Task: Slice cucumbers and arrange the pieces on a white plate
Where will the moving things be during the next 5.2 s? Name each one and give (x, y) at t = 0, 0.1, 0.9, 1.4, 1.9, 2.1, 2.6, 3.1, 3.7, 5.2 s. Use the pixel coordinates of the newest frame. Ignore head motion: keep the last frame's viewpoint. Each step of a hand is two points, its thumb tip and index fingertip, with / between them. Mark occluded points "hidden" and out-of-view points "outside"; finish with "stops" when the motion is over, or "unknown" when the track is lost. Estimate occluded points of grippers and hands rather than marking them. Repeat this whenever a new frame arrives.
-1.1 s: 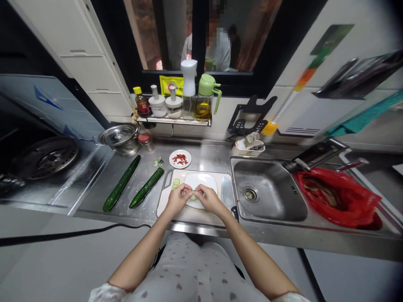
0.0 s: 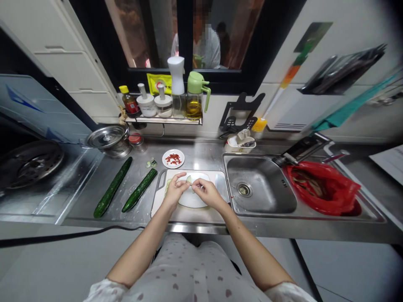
thin cucumber slice: (189, 180) (189, 179) (192, 182) (193, 178) (192, 179) (193, 178) (194, 175) (194, 173) (195, 172) (194, 179)
left hand: (191, 182)/(186, 173) (191, 182)/(187, 172) (193, 186)/(190, 183) (191, 182)/(191, 179) (191, 183)/(190, 181) (191, 182)/(191, 180) (191, 178)/(192, 176) (191, 178)/(192, 175) (189, 177)/(189, 175) (168, 202)/(165, 203)
right hand: (192, 186)/(193, 188) (193, 186)/(193, 188) (196, 190)/(194, 192) (196, 185)/(195, 186) (196, 190)/(194, 186) (195, 189)/(194, 186) (195, 185)/(194, 182) (195, 184)/(195, 181) (197, 185)/(196, 181) (204, 199)/(202, 196)

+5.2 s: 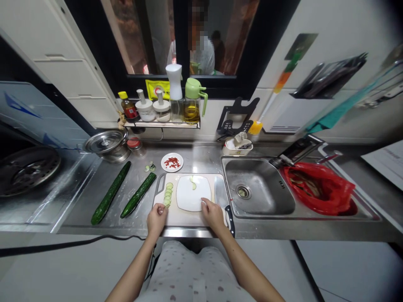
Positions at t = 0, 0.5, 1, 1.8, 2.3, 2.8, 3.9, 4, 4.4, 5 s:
thin cucumber slice: (166, 205) (184, 189) (189, 188) (191, 182) stops
left hand: (167, 206)/(165, 207) (183, 190)/(179, 188) (184, 185)/(188, 194) (193, 184)/(189, 179) (192, 184)/(188, 179) (190, 182)/(188, 180) stops
right hand: (203, 202)/(201, 199) (190, 189)/(188, 184) (193, 187)/(190, 188) (194, 185)/(194, 187) (196, 182)/(196, 182) stops

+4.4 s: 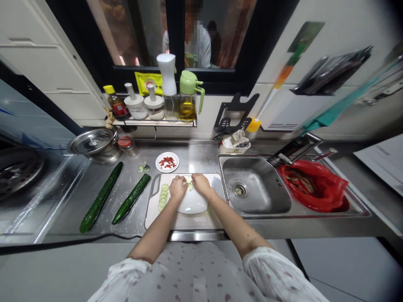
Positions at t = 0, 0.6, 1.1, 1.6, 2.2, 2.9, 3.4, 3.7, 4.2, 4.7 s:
thin cucumber slice: (162, 206) (162, 206) (162, 206) (162, 206) (162, 206) (162, 206) (162, 207) (163, 206) (181, 200) (189, 194)
left hand: (186, 183)/(186, 182) (187, 182)/(186, 183) (187, 182)/(185, 183) (189, 182)/(186, 183) (183, 184)/(182, 186) (160, 210)/(157, 208) (161, 209)/(158, 207) (161, 207)/(160, 204) (180, 199)/(177, 192) (181, 191)/(187, 199)
right hand: (194, 180)/(192, 180) (192, 181)/(192, 180) (194, 179)/(193, 179) (198, 181)/(199, 180) (200, 184)/(199, 185) (206, 198)/(205, 200) (205, 201)/(204, 202) (204, 201)/(203, 203) (186, 198)/(184, 195) (192, 193)/(190, 193)

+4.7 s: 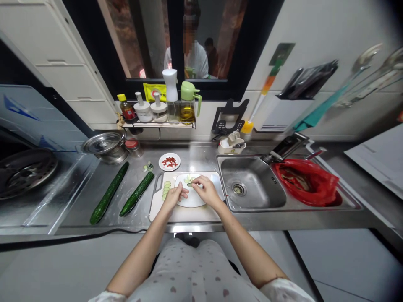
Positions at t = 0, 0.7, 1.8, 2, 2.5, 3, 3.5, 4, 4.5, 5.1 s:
thin cucumber slice: (190, 185) (191, 186) (198, 192) (199, 191) (199, 192) (200, 189) stops
left hand: (183, 183)/(188, 191) (192, 185)/(190, 184) (199, 193)/(197, 189) (198, 193)/(197, 188) (197, 192)/(198, 189) (198, 189)/(198, 187) stops
right hand: (192, 184)/(191, 185) (194, 187)/(192, 188) (202, 193)/(201, 195) (202, 193)/(202, 194) (203, 197)/(202, 196) (203, 195)/(202, 194) (203, 195)/(202, 193) stops

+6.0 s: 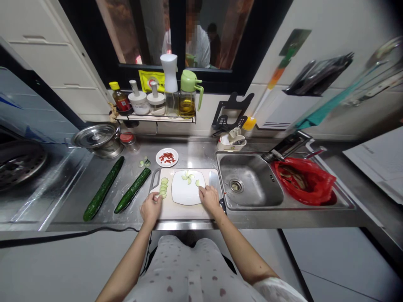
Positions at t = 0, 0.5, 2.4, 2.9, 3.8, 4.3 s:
thin cucumber slice: (163, 195) (163, 195) hidden (179, 187) (181, 181) (185, 180)
right hand: (201, 191)/(200, 187) (203, 191)/(202, 187) (185, 190)/(183, 184) (183, 184)/(183, 185) (184, 184)/(186, 185) (190, 180)/(191, 180)

